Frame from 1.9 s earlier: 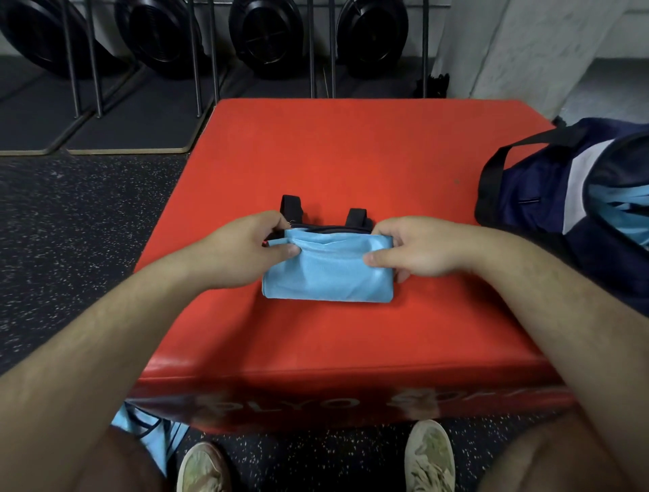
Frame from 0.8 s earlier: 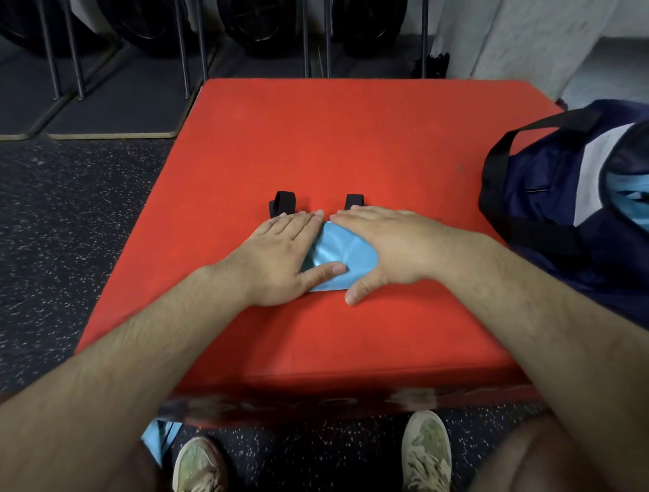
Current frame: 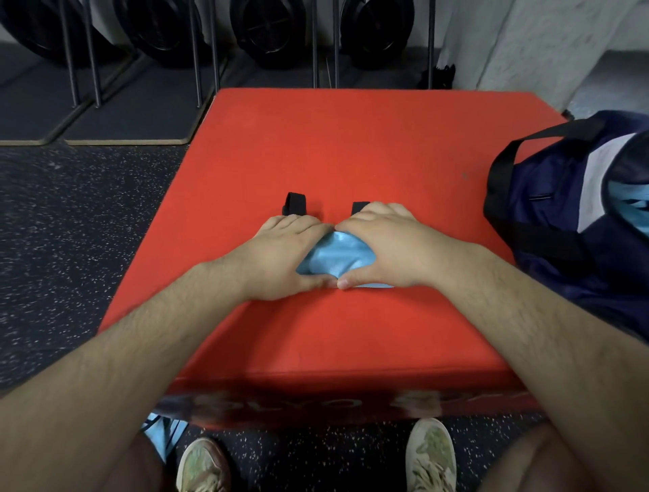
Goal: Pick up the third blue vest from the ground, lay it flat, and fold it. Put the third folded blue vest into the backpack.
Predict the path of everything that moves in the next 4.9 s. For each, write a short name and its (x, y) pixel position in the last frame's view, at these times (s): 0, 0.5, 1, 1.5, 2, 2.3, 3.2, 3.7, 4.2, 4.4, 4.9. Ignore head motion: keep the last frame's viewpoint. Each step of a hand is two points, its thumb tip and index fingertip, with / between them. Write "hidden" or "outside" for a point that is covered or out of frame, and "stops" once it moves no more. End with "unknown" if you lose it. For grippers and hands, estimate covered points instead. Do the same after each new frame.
light blue vest with black straps: (337, 254) (329, 238) (326, 252) (315, 204) (312, 183) (337, 191) outside outside outside outside (643, 174)
navy backpack with white label: (583, 213) (583, 213) (583, 213) (583, 213) (583, 213) (583, 213) (583, 213) outside outside outside outside
left hand: (337, 279)/(333, 226) (301, 251)/(318, 198) (312, 239)/(295, 202) (308, 197)/(264, 166) (304, 188)/(299, 149) (329, 186)/(327, 133) outside (603, 188)/(621, 188) outside outside (633, 142)/outside
right hand: (333, 282)/(334, 232) (332, 220)/(333, 215) (316, 238)/(332, 240) (311, 186)/(311, 192) (322, 181)/(314, 148) (348, 202)/(326, 153) outside outside outside outside (596, 153)/(612, 164)

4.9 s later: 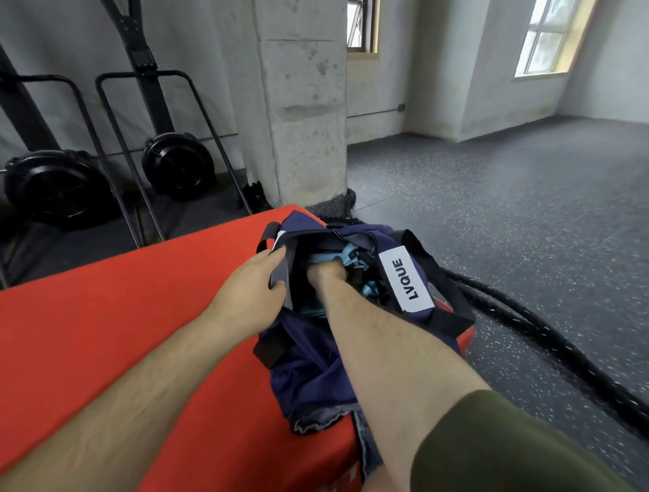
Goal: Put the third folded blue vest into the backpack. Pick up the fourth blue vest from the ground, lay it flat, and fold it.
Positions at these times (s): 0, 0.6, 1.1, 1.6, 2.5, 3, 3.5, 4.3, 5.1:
light blue vest with black straps: (343, 260) (332, 267) (348, 272) stops
navy backpack with white label: (360, 309) (350, 320) (357, 338) (322, 371) stops
left hand: (277, 278)/(282, 240) (274, 283)/(278, 246) (295, 295)/(297, 290) outside outside outside outside unknown
right hand: (308, 259)/(328, 257) (309, 284)/(312, 262) (317, 277)/(325, 278) outside outside outside outside unknown

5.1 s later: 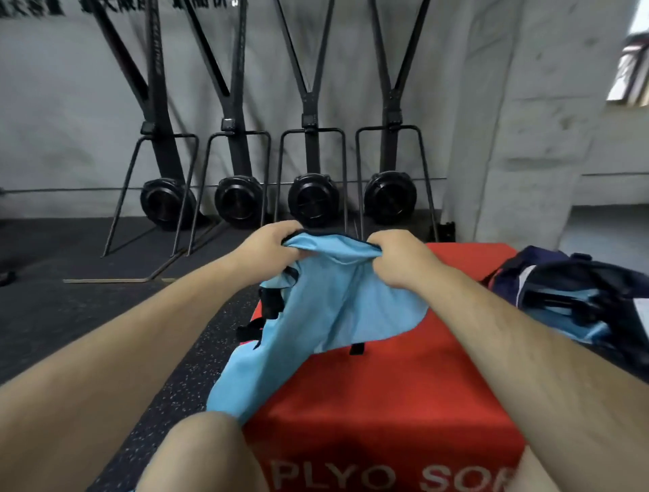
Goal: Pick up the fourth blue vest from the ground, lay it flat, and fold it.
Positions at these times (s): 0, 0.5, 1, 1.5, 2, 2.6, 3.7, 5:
light blue vest with black straps: (319, 309) (343, 324) (333, 300) (325, 244) (340, 282) (338, 332) (340, 343) (340, 339)
left hand: (311, 249)/(304, 248) (355, 280)/(316, 259) (297, 214)/(285, 218) (261, 126)/(270, 111) (323, 143)/(348, 137) (321, 228)/(333, 219) (348, 250)/(351, 258) (331, 249)/(339, 248)
right hand: (385, 262)/(377, 263) (414, 260)/(396, 262) (408, 254)/(414, 247) (479, 129)/(443, 126) (390, 186)/(381, 182) (364, 267)/(376, 259) (350, 230)/(347, 243) (334, 253)/(341, 236)

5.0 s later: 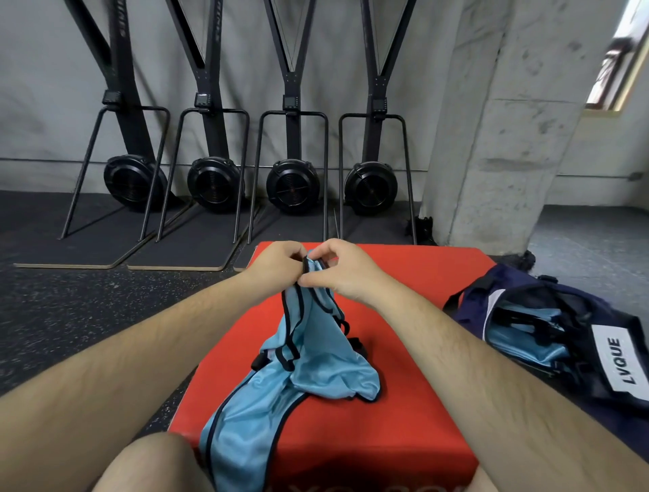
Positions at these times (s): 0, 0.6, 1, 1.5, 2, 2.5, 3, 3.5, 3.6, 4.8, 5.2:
light blue vest with black straps: (306, 357) (306, 327) (307, 310) (310, 280) (313, 308) (309, 305) (307, 307) (300, 266) (296, 259) (326, 301) (329, 225)
left hand: (298, 272)/(307, 271) (241, 241)/(240, 235) (217, 200)/(230, 199) (226, 162)/(220, 153) (238, 203)/(237, 196) (234, 194)/(248, 202) (237, 195)/(238, 201) (237, 170)/(244, 172) (277, 171)/(246, 172) (256, 231)/(233, 206) (241, 189)/(252, 181)
right hand: (301, 280)/(309, 260) (412, 235)/(393, 229) (420, 207)/(403, 205) (400, 159)/(398, 160) (398, 209)/(402, 204) (401, 204)/(382, 202) (406, 208)/(393, 212) (394, 189)/(384, 193) (359, 194)/(382, 191) (387, 238)/(394, 218) (410, 200)/(401, 192)

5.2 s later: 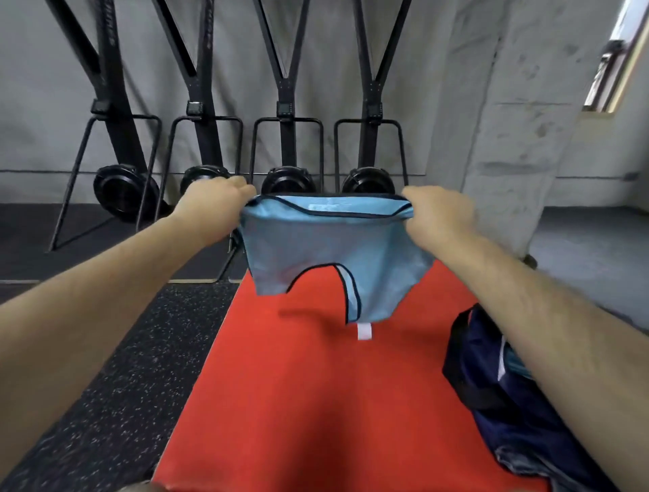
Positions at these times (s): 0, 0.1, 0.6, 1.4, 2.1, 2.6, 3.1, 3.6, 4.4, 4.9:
light blue vest with black straps: (330, 243) (334, 246) (318, 335) (318, 319) (315, 380) (315, 391) (316, 409) (327, 390) (333, 378) (336, 370)
left hand: (231, 206)/(243, 197) (230, 228)/(242, 218) (269, 378)/(283, 355) (266, 362)/(274, 351) (248, 455)/(259, 442) (236, 459)/(255, 440) (325, 479)/(296, 489) (388, 402)/(382, 383) (391, 348)/(389, 344) (391, 326)/(387, 325)
right hand: (418, 215)/(407, 206) (419, 234)/(407, 223) (372, 387)/(367, 359) (370, 372)/(367, 361) (394, 450)/(387, 443) (403, 456)/(393, 447) (384, 477)/(406, 485) (420, 392)/(406, 367) (416, 338)/(405, 318) (421, 322)/(417, 318)

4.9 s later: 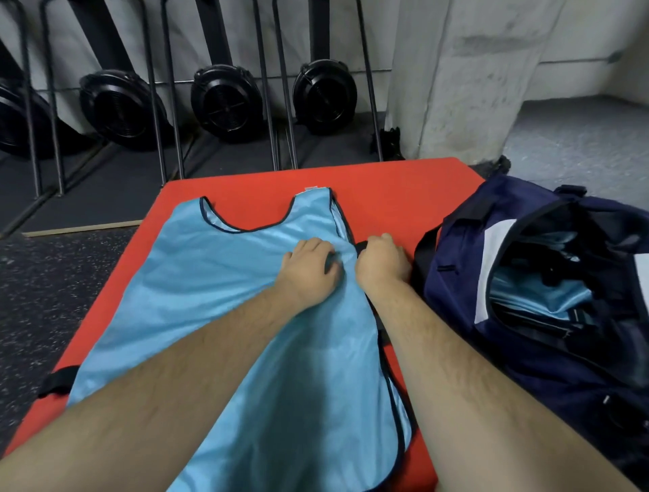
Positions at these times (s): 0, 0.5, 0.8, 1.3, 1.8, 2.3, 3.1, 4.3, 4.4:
light blue vest with black straps: (259, 330) (261, 335) (263, 331) (267, 336) (267, 336) (267, 336) (265, 341) stops
left hand: (336, 260)/(332, 258) (352, 283)/(350, 260) (354, 286)/(358, 261) (319, 266)/(315, 246) (272, 280)/(266, 257) (230, 295)/(224, 269) (167, 300)/(167, 286) (137, 304)/(130, 271) (118, 308)/(118, 270)
right hand: (376, 249)/(372, 245) (362, 254)/(378, 247) (383, 268)/(388, 256) (349, 256)/(358, 240) (291, 279)/(298, 257) (232, 297)/(233, 269) (176, 319)/(181, 285) (167, 330)/(183, 293) (162, 335)/(179, 296)

